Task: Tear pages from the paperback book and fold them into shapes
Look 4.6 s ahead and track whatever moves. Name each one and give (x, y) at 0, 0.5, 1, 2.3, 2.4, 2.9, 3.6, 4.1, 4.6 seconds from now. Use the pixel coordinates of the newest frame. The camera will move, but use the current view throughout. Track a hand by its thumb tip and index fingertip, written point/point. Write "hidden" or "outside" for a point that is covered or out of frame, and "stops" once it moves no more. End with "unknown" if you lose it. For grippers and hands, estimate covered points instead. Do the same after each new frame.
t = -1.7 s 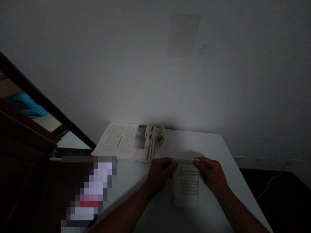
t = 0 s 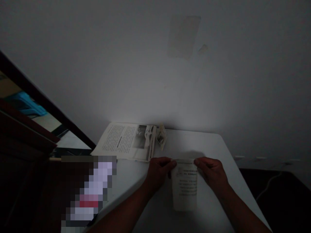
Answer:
folded printed book page: (185, 184) (188, 189) (187, 200) (175, 180) (175, 180) (175, 181) (176, 183) (177, 185) (186, 188)
left hand: (176, 162)/(177, 169) (177, 165)/(176, 171) (181, 171)/(182, 174) (176, 163)/(175, 165) (176, 163)/(175, 165) (176, 163)/(176, 165) (176, 164)/(175, 164) (176, 162)/(176, 163) (177, 165)/(177, 170)
right hand: (195, 162)/(194, 168) (195, 163)/(194, 170) (186, 171)/(186, 179) (182, 167)/(180, 166) (182, 168)/(180, 166) (184, 179)/(181, 165) (192, 213)/(185, 172) (184, 169)/(185, 171) (187, 170)/(186, 171)

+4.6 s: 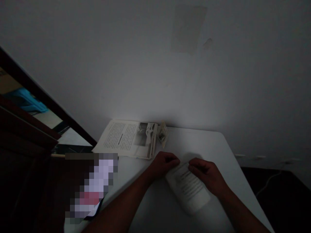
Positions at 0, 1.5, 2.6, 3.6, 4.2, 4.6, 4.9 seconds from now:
folded printed book page: (189, 186) (189, 185) (197, 175) (195, 171) (186, 162) stops
left hand: (179, 163)/(179, 167) (175, 154)/(172, 160) (177, 164)/(179, 153) (176, 164)/(176, 165) (173, 158)/(173, 161) (174, 160)/(169, 167) (175, 166)/(173, 170)
right hand: (190, 168)/(188, 169) (221, 167)/(214, 172) (203, 160)/(203, 160) (206, 153)/(202, 155) (190, 190)/(180, 176) (189, 180)/(182, 176) (188, 181)/(181, 177)

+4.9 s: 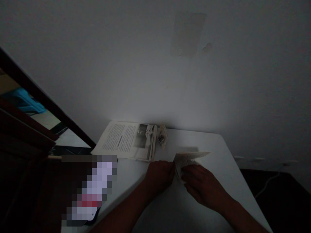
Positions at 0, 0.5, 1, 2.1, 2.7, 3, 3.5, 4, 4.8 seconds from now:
left hand: (175, 168)/(173, 172) (171, 169)/(173, 166) (176, 168)/(175, 165) (192, 188)/(190, 168) (192, 188)/(190, 169) (192, 188)/(189, 168) (191, 188)/(189, 168) (191, 188)/(189, 168) (191, 187)/(185, 166)
right hand: (189, 184)/(181, 180) (192, 174)/(189, 176) (192, 166)/(195, 175) (195, 163)/(195, 168) stops

